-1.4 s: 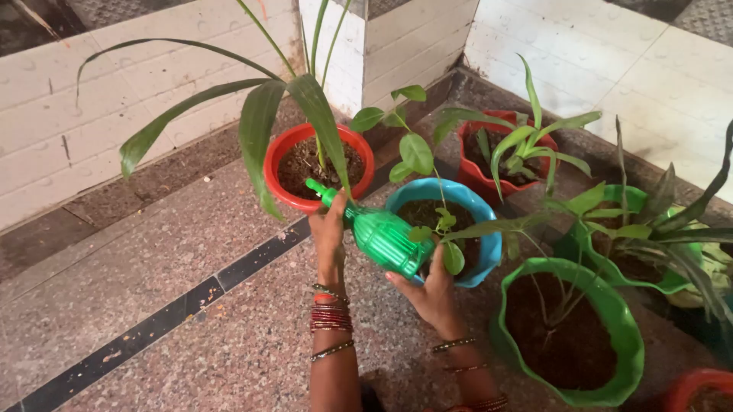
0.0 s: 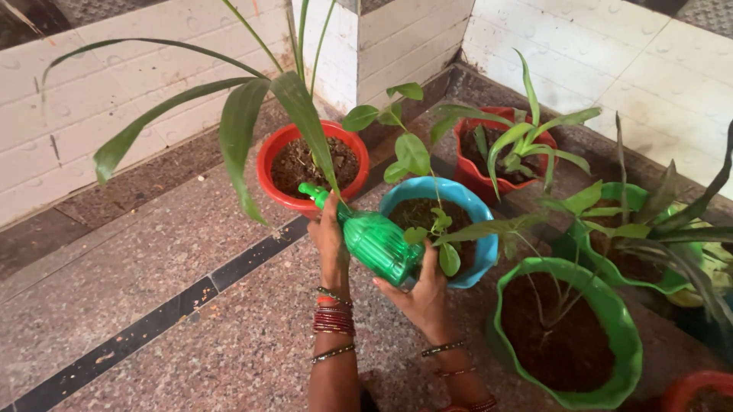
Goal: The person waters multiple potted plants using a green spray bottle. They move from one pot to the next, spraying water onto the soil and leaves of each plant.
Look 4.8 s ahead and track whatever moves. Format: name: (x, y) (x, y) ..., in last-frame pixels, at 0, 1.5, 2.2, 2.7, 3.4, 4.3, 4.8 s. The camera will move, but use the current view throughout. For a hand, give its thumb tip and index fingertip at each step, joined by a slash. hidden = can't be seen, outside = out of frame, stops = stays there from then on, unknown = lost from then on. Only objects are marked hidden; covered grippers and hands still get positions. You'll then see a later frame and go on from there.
green spray bottle: (373, 241) (491, 296) (497, 309) (502, 320) (509, 357) (532, 306) (523, 307)
left hand: (332, 195)/(343, 201) (446, 238)/(444, 237) (456, 247)/(451, 238) (454, 257)/(447, 246) outside/(646, 350) (506, 320)/(492, 256) (497, 318)/(477, 251)
right hand: (377, 280)/(422, 235) (506, 345)/(555, 300) (511, 357)/(560, 311) (523, 374)/(562, 316) (521, 346)/(555, 320) (600, 330)/(573, 322) (593, 343)/(584, 329)

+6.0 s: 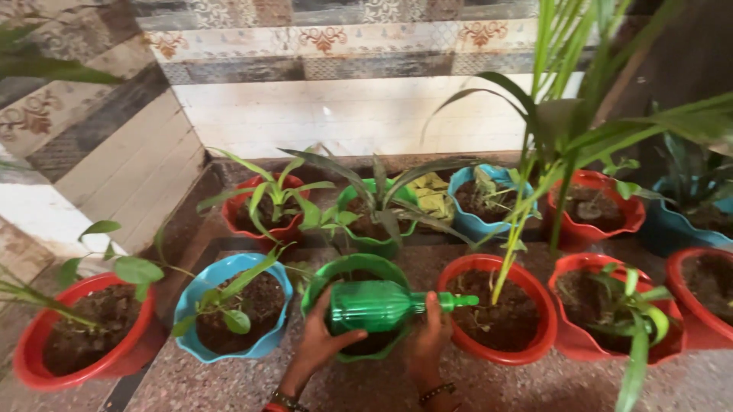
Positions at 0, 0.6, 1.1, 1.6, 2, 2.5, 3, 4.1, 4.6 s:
green spray bottle: (380, 306) (396, 311) (444, 314) (512, 301) (508, 304) (589, 312) (624, 245) (624, 253) (666, 239)
left hand: (365, 336)/(342, 283) (373, 336)/(357, 294) (424, 349)/(408, 291) (501, 316)/(477, 287) (501, 323)/(476, 293) (577, 336)/(544, 289) (602, 235)/(588, 223) (608, 257)/(589, 230) (665, 260)/(636, 218)
right hand: (436, 295)/(427, 298) (451, 302)/(444, 298) (512, 305)/(500, 297) (568, 283)/(553, 289) (560, 283)/(546, 290) (673, 287)/(656, 281) (693, 247)/(679, 273) (681, 243)/(666, 266) (714, 219)/(696, 219)

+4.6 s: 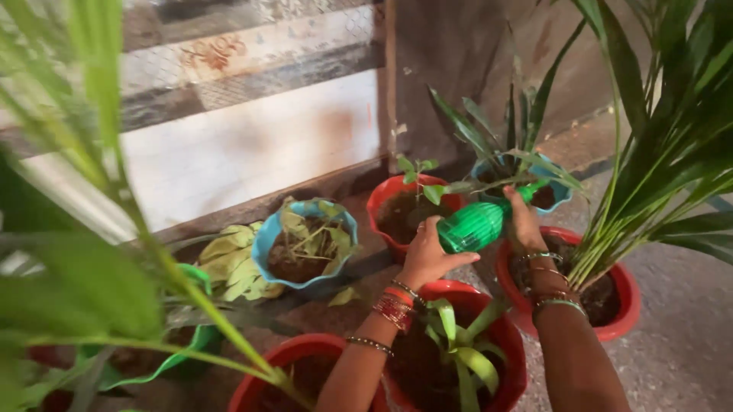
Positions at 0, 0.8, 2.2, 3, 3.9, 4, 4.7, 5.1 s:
green spray bottle: (478, 224) (471, 220) (365, 265) (376, 275) (374, 283) (370, 289) (341, 328) (344, 326)
left hand: (475, 256)/(439, 215) (474, 253)/(439, 213) (372, 302)/(313, 286) (379, 313)/(323, 289) (380, 325)/(324, 300) (380, 338)/(323, 309) (370, 381)/(314, 360) (368, 384)/(310, 360)
right hand: (511, 186)/(501, 187) (493, 179)/(487, 186) (382, 207)/(379, 217) (395, 226)/(395, 237) (391, 227)/(387, 236) (382, 227)/(374, 237) (324, 303)/(315, 269) (332, 284)/(325, 263)

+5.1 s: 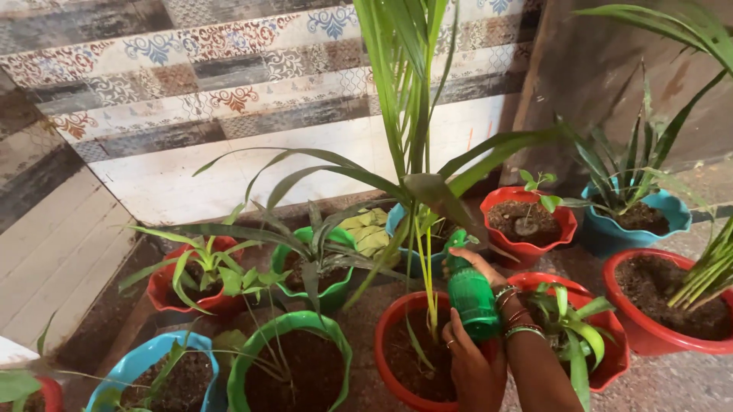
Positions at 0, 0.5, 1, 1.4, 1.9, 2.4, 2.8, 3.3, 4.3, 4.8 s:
green spray bottle: (471, 296) (468, 297) (490, 339) (412, 382) (352, 330) (354, 307) stops
left hand: (499, 336)/(450, 309) (494, 337)/(449, 308) (468, 368)/(437, 329) (363, 358)/(344, 322) (299, 285)/(308, 283) (322, 271)/(327, 270) (327, 266)/(330, 272) (325, 266)/(329, 270) (322, 270)/(323, 270) (319, 270)/(321, 269)
right hand: (458, 265)/(450, 249) (468, 287)/(452, 254) (474, 312)/(460, 260) (368, 390)/(335, 319) (381, 385)/(375, 299) (362, 348)/(387, 288) stops

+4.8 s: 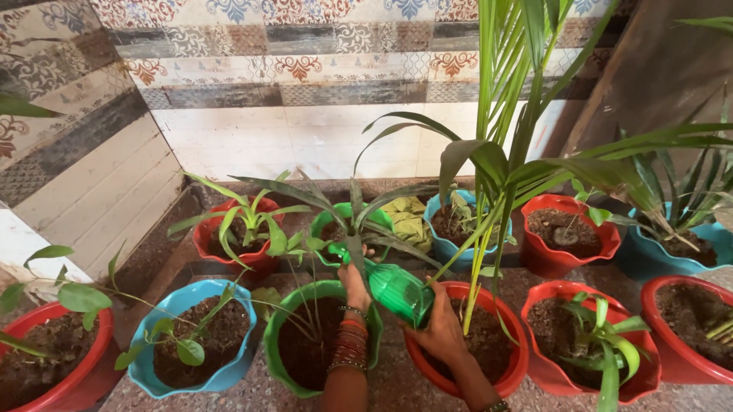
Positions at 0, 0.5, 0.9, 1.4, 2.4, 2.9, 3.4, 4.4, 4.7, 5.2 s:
green spray bottle: (394, 288) (379, 313) (280, 383) (270, 340) (281, 274) (290, 269) (290, 268) stops
left hand: (361, 248)/(362, 247) (337, 277)/(327, 264) (270, 335)/(278, 326) (268, 290)/(277, 291) (254, 238)/(258, 257) (259, 238)/(263, 251) (256, 240)/(259, 258) (253, 238)/(255, 245) (252, 240)/(255, 243) (226, 260)/(231, 251)
right hand: (401, 325)/(431, 275) (392, 354)/(414, 292) (348, 297)/(336, 282) (330, 287)/(309, 295) (288, 299)/(317, 261) (300, 287)/(329, 256) (314, 279)/(325, 259) (291, 283)/(322, 247) (289, 283)/(317, 247) (310, 273)/(332, 248)

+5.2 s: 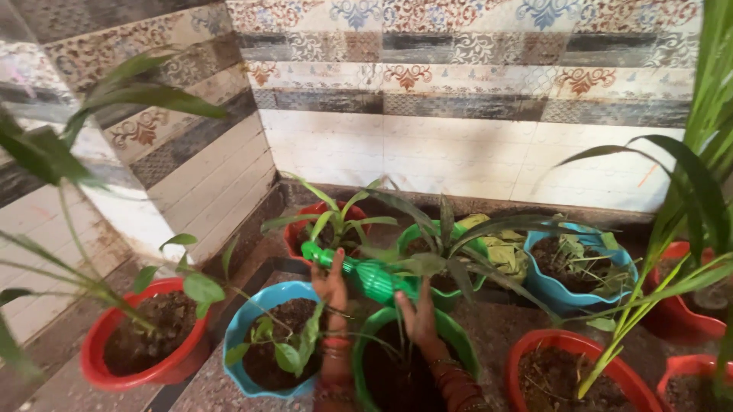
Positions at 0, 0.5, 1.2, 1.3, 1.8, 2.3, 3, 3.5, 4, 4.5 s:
green spray bottle: (373, 279) (375, 289) (347, 290) (368, 267) (260, 331) (216, 371) (190, 375) (214, 378) (321, 378) (351, 391)
left hand: (313, 265)/(316, 256) (329, 275)/(337, 282) (322, 274)/(293, 255) (325, 245)/(305, 227) (164, 297)/(148, 273) (178, 332)/(185, 332) (181, 329)/(195, 336) (170, 338)/(182, 337) (252, 340)/(259, 333) (283, 352)/(297, 347)
right hand: (398, 294)/(423, 270) (402, 294)/(417, 268) (398, 314)/(415, 268) (408, 298)/(427, 247) (286, 404)/(331, 292) outside/(245, 355) outside/(248, 354) outside/(242, 357) outside/(346, 348) outside/(392, 368)

